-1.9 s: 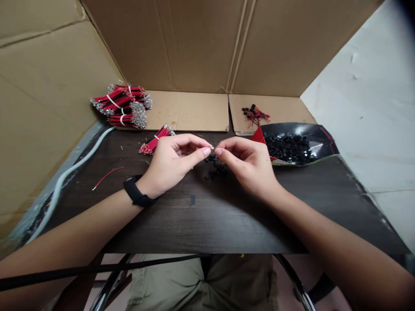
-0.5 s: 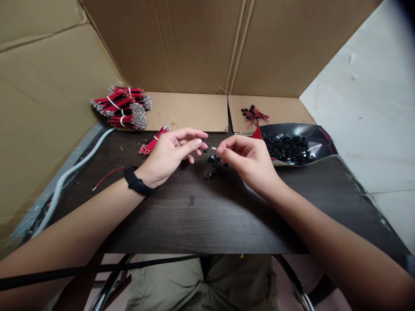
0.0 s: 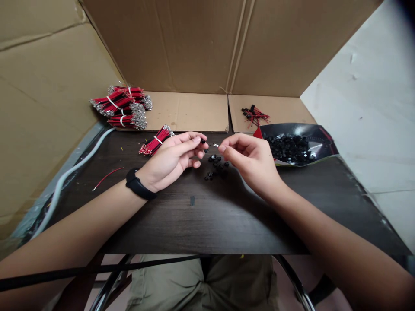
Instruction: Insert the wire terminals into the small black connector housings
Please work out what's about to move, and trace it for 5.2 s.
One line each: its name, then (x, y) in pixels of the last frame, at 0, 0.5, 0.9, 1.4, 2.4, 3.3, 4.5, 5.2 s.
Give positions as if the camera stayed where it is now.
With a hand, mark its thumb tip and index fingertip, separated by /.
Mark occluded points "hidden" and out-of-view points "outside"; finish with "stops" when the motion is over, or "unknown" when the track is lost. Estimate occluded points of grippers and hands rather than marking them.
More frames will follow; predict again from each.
red and black wire pair with metal terminals: (217, 146) (215, 148) (215, 149) (216, 149) (216, 151) (215, 159) (215, 151) (215, 150)
small black connector housing: (202, 142) (208, 146) (210, 147) (211, 147) (213, 149) (212, 158) (210, 148) (210, 148)
left hand: (204, 140)/(205, 141) (208, 145)/(212, 143) (211, 145)/(212, 143) (214, 147)/(213, 145) (216, 151)/(213, 144) (211, 158)/(216, 155) (210, 153)/(210, 147) (211, 154)/(210, 144)
right hand: (218, 148)/(221, 152) (216, 150)/(220, 155) (215, 151)/(220, 156) (216, 150)/(220, 155) (216, 153)/(220, 156) (214, 158)/(216, 164) (210, 151)/(216, 157) (212, 151)/(216, 157)

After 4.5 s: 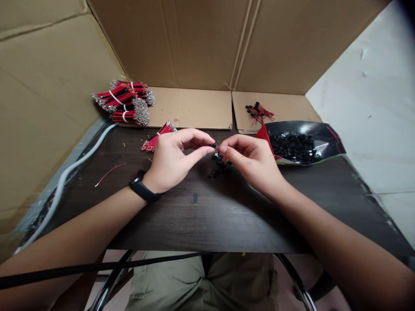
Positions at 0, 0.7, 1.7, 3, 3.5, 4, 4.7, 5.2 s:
red and black wire pair with metal terminals: (219, 148) (219, 147) (264, 110) (263, 109) hidden hidden (267, 108) hidden
small black connector housing: (215, 145) (214, 144) (257, 105) (257, 105) hidden hidden (261, 103) hidden
left hand: (214, 150)/(215, 144) (215, 151)/(214, 141) (175, 146)/(164, 131) (170, 140)/(164, 133) (172, 142)/(165, 136) (172, 142)/(165, 135) (172, 142)/(164, 137) (171, 142)/(167, 133)
right hand: (215, 148)/(220, 154) (216, 148)/(220, 154) (266, 108)/(270, 108) (262, 107)/(265, 107) unknown

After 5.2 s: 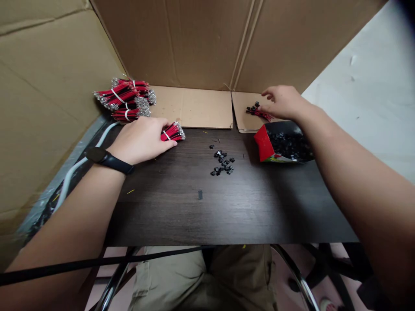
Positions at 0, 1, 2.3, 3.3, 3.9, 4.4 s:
small banded bundle of red and black wires: (167, 134) hidden (201, 147) (190, 136) (200, 141) (203, 140)
single red wire with metal terminal: hidden hidden (215, 140) (221, 131) stops
right hand: (257, 108)/(258, 100) (219, 150)/(215, 142) (215, 141)/(226, 131) (236, 131)/(232, 131) (215, 141)/(213, 138) (215, 139)/(220, 139)

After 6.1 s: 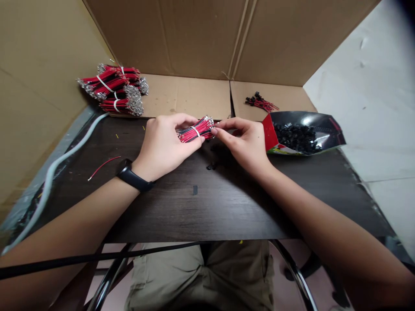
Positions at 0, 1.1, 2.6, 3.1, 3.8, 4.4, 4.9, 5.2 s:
small banded bundle of red and black wires: (196, 131) (197, 130) (160, 124) stops
red and black wire pair with metal terminals: (216, 126) (220, 123) (214, 130) (218, 134) (216, 138) (219, 144) (219, 143) (220, 140)
left hand: (204, 139)/(204, 125) (204, 138)/(202, 125) (227, 133)/(218, 142) (215, 133)/(217, 130) (214, 131)/(219, 127) (220, 142)/(222, 140) (221, 140)/(220, 139) (221, 140)/(221, 136)
right hand: (211, 129)/(214, 129) (219, 121)/(222, 126) (211, 132)/(216, 127) (216, 128)/(219, 133) (212, 138)/(217, 140) (215, 144)/(218, 147) (216, 145)/(217, 144) (219, 143)/(218, 143)

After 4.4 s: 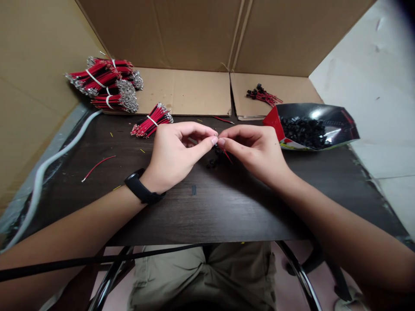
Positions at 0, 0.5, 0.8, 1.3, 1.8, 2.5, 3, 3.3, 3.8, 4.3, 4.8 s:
right hand: (213, 142)/(217, 144) (214, 143)/(216, 142) (217, 140)/(217, 141) (217, 140)/(216, 141) (223, 142)/(217, 142) (228, 140)/(219, 142) (227, 141)/(219, 143) (226, 141)/(222, 144) (217, 143)/(224, 145) stops

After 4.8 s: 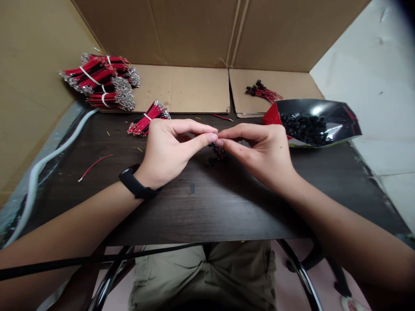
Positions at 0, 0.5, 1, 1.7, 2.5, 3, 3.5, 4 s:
red and black wire pair with metal terminals: (218, 136) (216, 137) (215, 136) (228, 123) (219, 134) stops
small black connector housing: hidden hidden hidden hidden (205, 123) (213, 131) stops
left hand: (219, 135)/(217, 134) (220, 132)/(216, 131) (219, 129)/(216, 133) (187, 112)/(191, 115) (209, 124)/(207, 123) (216, 129)/(216, 125) (218, 130)/(216, 134) (216, 131)/(215, 133)
right hand: (214, 142)/(214, 141) (210, 141)/(211, 139) (211, 140)/(212, 139) (225, 123)/(229, 131) (216, 137)/(221, 143) (218, 136)/(220, 141) (216, 138)/(220, 143) (218, 135)/(222, 140)

